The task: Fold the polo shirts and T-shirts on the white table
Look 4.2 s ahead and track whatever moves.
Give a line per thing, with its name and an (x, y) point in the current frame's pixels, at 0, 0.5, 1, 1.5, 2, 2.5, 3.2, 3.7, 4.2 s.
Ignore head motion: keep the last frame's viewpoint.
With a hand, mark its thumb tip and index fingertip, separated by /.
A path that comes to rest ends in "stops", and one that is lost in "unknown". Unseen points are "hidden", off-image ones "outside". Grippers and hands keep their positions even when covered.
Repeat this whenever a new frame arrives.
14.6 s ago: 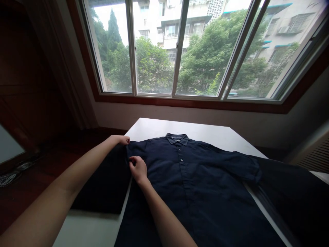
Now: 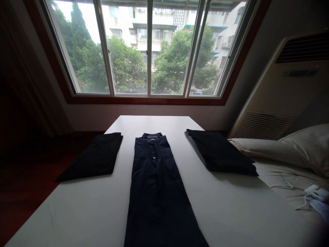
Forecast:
navy button-up shirt: hidden hidden (148, 142) (153, 153) (161, 156) (208, 141) (269, 129) (232, 139) (219, 141)

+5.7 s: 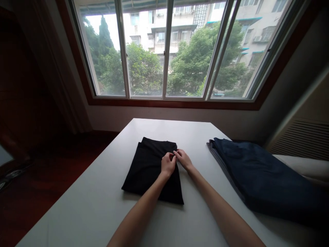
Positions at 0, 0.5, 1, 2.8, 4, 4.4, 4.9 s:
black polo shirt: (153, 170) (151, 162) (153, 189) (163, 170) (160, 183) (161, 217) (168, 220)
left hand: (175, 155)/(175, 155) (131, 145)/(143, 146) (108, 218)/(117, 223) (164, 144)/(162, 139) (110, 185)/(110, 182) (98, 235)/(100, 229) unknown
right hand: (175, 151)/(175, 154) (175, 152)/(176, 152) (175, 149)/(178, 145) (188, 141)/(188, 143) outside/(143, 237) outside outside/(244, 240)

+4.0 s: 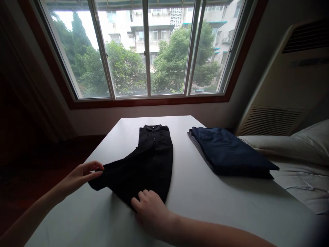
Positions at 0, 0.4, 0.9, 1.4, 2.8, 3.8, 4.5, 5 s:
black polo shirt: (147, 165) (148, 185) (154, 190) (157, 176) (157, 167) (157, 164) (156, 164) (153, 164)
left hand: (104, 171)/(104, 171) (98, 208)/(99, 207) unknown
right hand: (137, 218)/(137, 208) (192, 215)/(188, 217) (214, 199)/(204, 188) (207, 178)/(206, 177) (169, 139)/(168, 136) (190, 131)/(188, 129) (187, 134)/(190, 135) (173, 153)/(174, 155)

